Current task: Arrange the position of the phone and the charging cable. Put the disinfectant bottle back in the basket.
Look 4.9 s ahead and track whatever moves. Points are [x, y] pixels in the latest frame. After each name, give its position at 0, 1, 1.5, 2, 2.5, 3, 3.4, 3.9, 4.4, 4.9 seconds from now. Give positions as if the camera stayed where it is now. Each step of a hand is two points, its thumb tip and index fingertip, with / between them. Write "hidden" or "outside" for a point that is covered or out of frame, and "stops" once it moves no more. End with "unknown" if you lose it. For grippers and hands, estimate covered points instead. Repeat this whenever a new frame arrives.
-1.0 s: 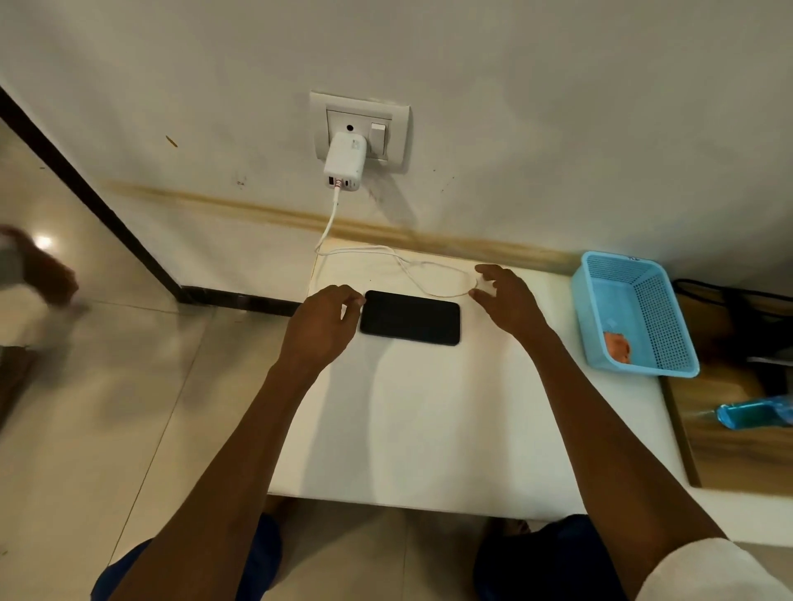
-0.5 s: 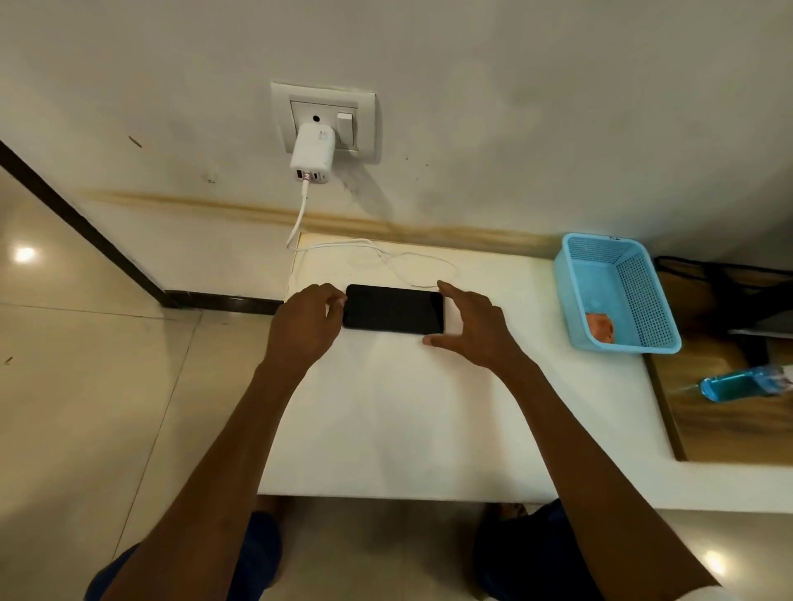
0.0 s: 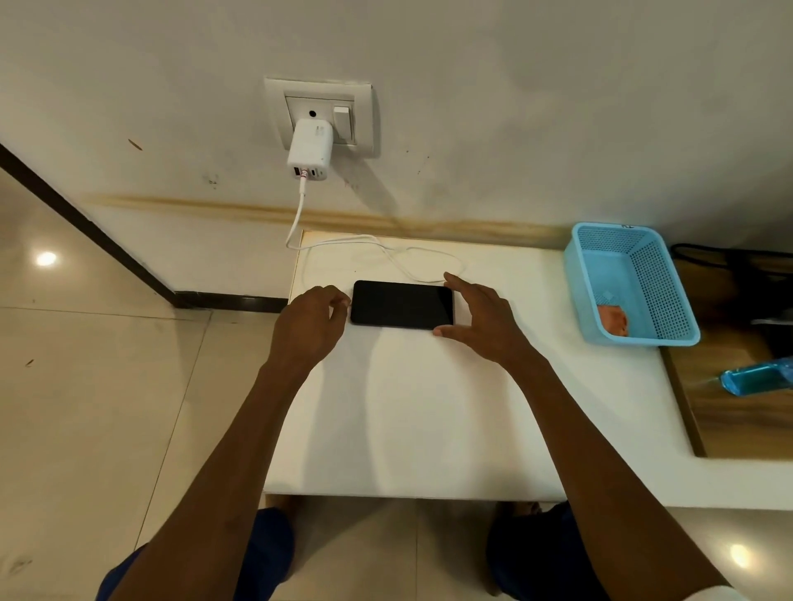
blue disinfectant spray bottle: [763, 377] [763, 377] [763, 377] [763, 377] [789, 345] [708, 309] [661, 322] [666, 350] [686, 358] outside
light blue plastic basket: [631, 286] [631, 286] [631, 286] [631, 286] [633, 290] [605, 339] [545, 339] [529, 329] [527, 327] [580, 340]
left hand: [338, 302]/[342, 303] [425, 298]/[429, 292] [554, 347]/[556, 324] [611, 384]/[607, 333] [620, 366]/[611, 332] [572, 373]/[557, 367] [491, 329]/[479, 318] [469, 301]/[466, 301] [468, 303]/[472, 300] [529, 362]/[533, 342]
right hand: [435, 328]/[449, 275] [530, 296]/[515, 295] outside/[777, 350] [772, 385]/outside [785, 350]/outside [677, 307]/[693, 304] [617, 313]/[640, 305] [607, 345]/[628, 323] [608, 354]/[637, 310] [641, 383]/[660, 361]

